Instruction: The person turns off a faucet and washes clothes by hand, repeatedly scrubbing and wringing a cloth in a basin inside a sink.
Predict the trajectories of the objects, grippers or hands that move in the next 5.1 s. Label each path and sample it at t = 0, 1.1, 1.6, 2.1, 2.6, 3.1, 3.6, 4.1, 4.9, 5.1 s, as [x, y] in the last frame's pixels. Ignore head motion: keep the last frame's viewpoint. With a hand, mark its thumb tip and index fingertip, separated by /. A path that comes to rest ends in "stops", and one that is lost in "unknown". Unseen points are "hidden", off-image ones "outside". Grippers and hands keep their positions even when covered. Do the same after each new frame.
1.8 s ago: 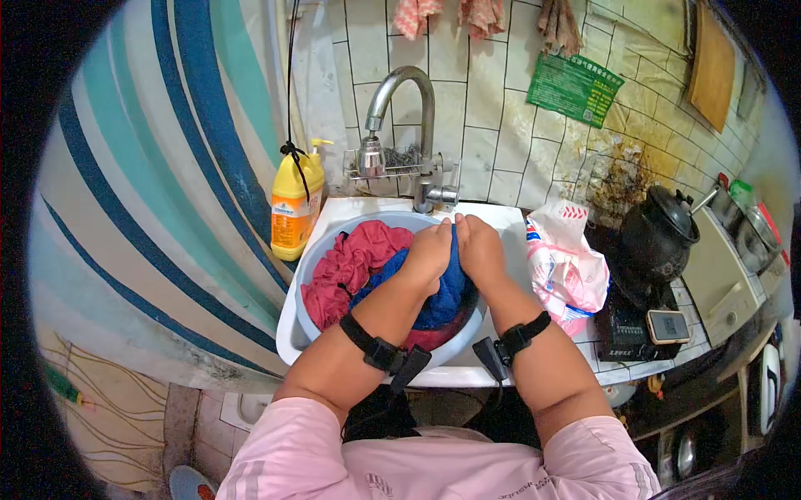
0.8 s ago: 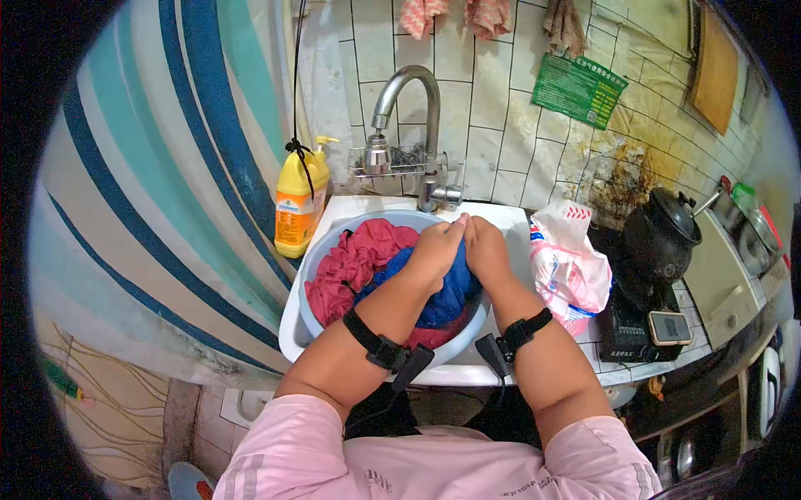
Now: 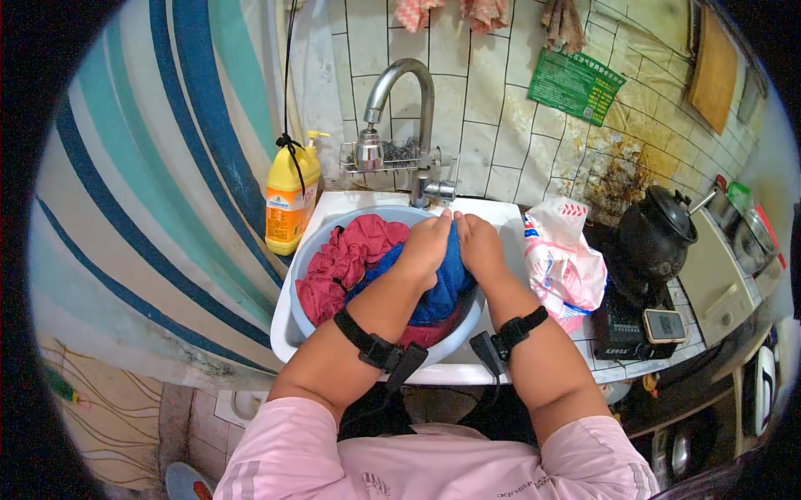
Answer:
blue cloth: [441, 282] [436, 279] [441, 285] [429, 295] [440, 283] [438, 288] [434, 278] [444, 281] [456, 257] [451, 263]
left hand: [448, 207]/[459, 221] [428, 194]/[439, 212] [457, 218]/[460, 229] [428, 200]/[440, 209] [454, 214]/[457, 224] [440, 209]/[451, 217] [429, 195]/[444, 209] [454, 211]/[467, 226] [457, 256]/[432, 228] [452, 241]/[437, 229]
right hand: [458, 211]/[462, 228] [450, 215]/[453, 229] [459, 210]/[463, 227] [436, 222]/[443, 240] [458, 213]/[460, 229] [447, 212]/[456, 228] [450, 213]/[453, 230] [464, 208]/[465, 225] [494, 193]/[482, 198] [484, 194]/[474, 196]

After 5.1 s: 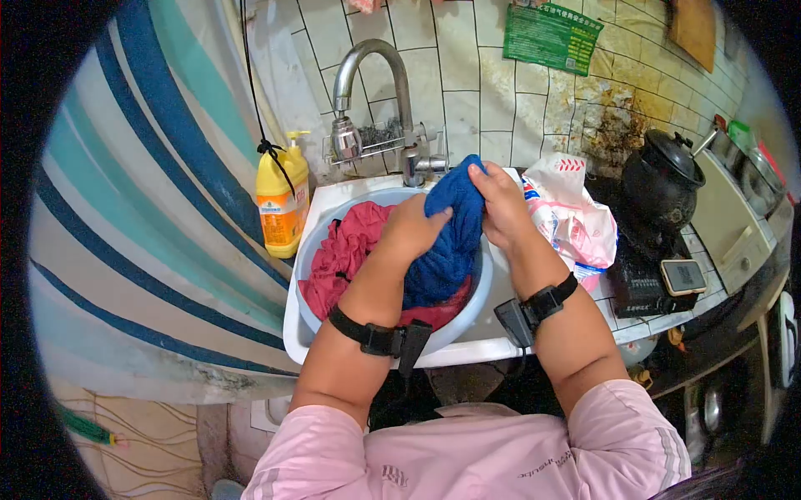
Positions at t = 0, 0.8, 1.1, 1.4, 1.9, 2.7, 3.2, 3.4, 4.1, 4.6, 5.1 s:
blue cloth: [451, 237] [436, 248] [443, 254] [447, 224] [429, 238] [431, 242] [445, 238] [435, 232] [436, 256] [430, 250] [443, 253]
left hand: [448, 215]/[432, 205] [435, 187]/[432, 195] [458, 210]/[446, 203] [460, 278]/[457, 262] [371, 196]/[367, 192] [424, 198]/[419, 193] [449, 205]/[434, 206] [421, 179]/[422, 184] [427, 189]/[439, 198] [417, 181]/[426, 192] [444, 190]/[453, 202]
right hand: [471, 162]/[462, 166] [444, 207]/[451, 160] [448, 207]/[459, 187] [469, 178]/[470, 171] [470, 183]/[474, 166] [456, 286]/[442, 282] [456, 194]/[453, 186] [448, 191]/[448, 182] [434, 193]/[442, 197] [434, 196]/[443, 199] [447, 191]/[454, 201]

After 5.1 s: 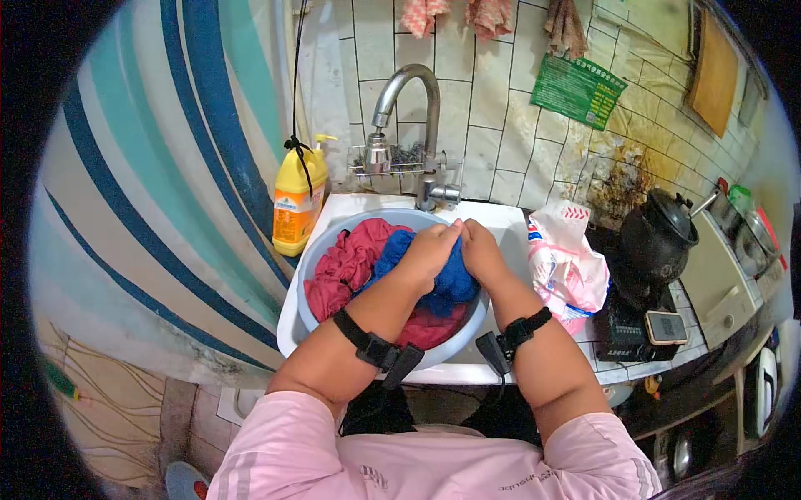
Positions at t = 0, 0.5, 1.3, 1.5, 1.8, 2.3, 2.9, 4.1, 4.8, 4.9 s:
blue cloth: [446, 278] [439, 278] [446, 277] [448, 275] [427, 285] [445, 268] [441, 278] [426, 283] [438, 259] [431, 257]
left hand: [457, 219]/[463, 232] [439, 213]/[451, 226] [448, 218]/[457, 233] [456, 217]/[458, 230] [437, 207]/[448, 224] [452, 209]/[457, 221] [447, 214]/[458, 230] [437, 213]/[451, 223] [403, 189]/[418, 198] [395, 186]/[411, 194]
right hand: [460, 220]/[463, 230] [447, 218]/[454, 234] [462, 211]/[464, 228] [464, 217]/[464, 230] [439, 230]/[447, 243] [466, 213]/[467, 229] [459, 210]/[465, 223] [431, 234]/[441, 243] [479, 203]/[483, 220] [458, 220]/[469, 236]

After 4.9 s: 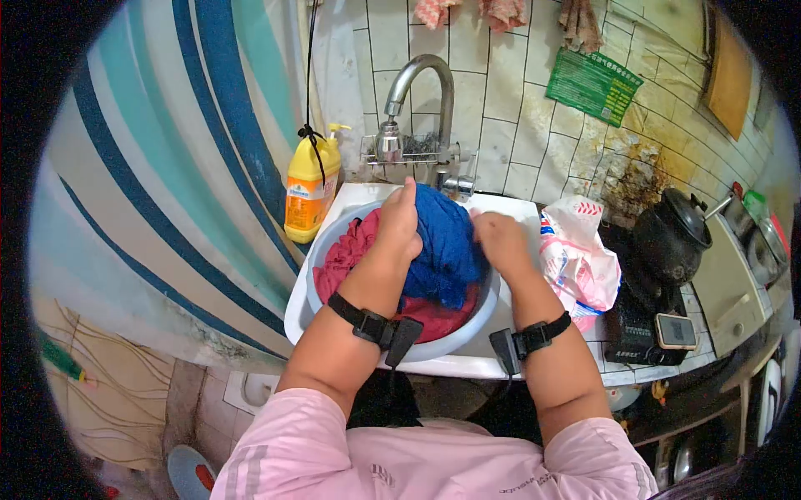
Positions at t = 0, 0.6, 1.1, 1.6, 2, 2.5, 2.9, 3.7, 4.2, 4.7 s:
blue cloth: [442, 247] [446, 247] [451, 247] [455, 253] [439, 269] [454, 271] [440, 277] [441, 274] [449, 271] [456, 267]
left hand: [407, 175]/[423, 184] [421, 176]/[414, 177] [433, 184]/[433, 197] [443, 188]/[447, 191] [447, 188]/[454, 204] [456, 199]/[470, 218] [451, 203]/[458, 221] [443, 202]/[458, 214] [451, 202]/[461, 222] [452, 200]/[466, 221]
right hand: [470, 211]/[480, 227] [491, 201]/[494, 206] [496, 197]/[496, 203] [482, 199]/[484, 197] [451, 211]/[457, 209] [469, 203]/[475, 213] [452, 219]/[461, 226] [438, 206]/[450, 218] [456, 214]/[465, 224] [471, 206]/[482, 219]

